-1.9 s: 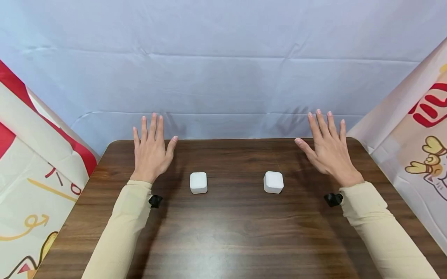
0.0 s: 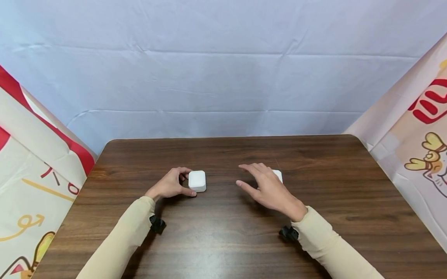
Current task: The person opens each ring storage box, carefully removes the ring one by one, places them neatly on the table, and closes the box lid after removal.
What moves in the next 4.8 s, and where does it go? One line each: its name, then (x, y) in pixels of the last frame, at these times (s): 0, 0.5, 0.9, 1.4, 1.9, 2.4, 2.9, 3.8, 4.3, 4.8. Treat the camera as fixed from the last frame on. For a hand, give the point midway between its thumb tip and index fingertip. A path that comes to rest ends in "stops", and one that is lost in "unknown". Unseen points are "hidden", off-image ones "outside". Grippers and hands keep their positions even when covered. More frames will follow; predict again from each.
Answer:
silver ring: hidden hidden hidden hidden hidden (197, 182) (197, 182) (196, 182) (200, 182) (201, 202)
right hand: (243, 174) (219, 180) (208, 182) (204, 182) (204, 180) (204, 171) (207, 177) (203, 183) (207, 182) (208, 204)

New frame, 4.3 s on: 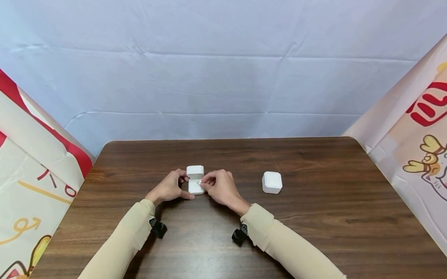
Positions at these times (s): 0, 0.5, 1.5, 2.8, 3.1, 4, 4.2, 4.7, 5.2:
silver ring: (200, 184) (201, 204) (196, 220) stops
left hand: (197, 190) (198, 189) (198, 190) (198, 189) (198, 189) (199, 189) (199, 188) (199, 189) (199, 180)
right hand: (206, 184) (208, 206) (203, 215) (202, 170) (202, 172) (203, 185) (204, 185) (242, 175) (288, 181)

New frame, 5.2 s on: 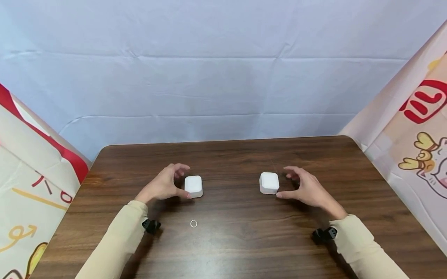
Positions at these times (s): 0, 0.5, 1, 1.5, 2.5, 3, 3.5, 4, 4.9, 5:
silver ring: hidden hidden hidden hidden (268, 184) (268, 184) (269, 184) (270, 183) (279, 212) (279, 212)
left hand: (196, 182) (232, 174) (264, 178) (274, 183) (272, 169) (266, 179) (272, 183) (275, 183) (282, 213) (282, 212)
right hand: (284, 181) (278, 184) stops

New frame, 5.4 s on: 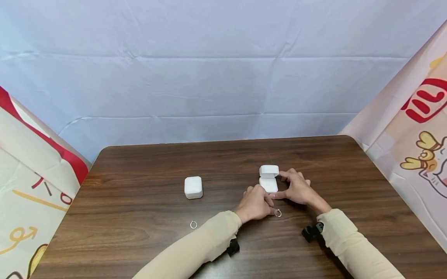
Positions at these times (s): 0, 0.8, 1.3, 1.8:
left hand: (280, 207) (273, 169) (274, 175) (274, 183)

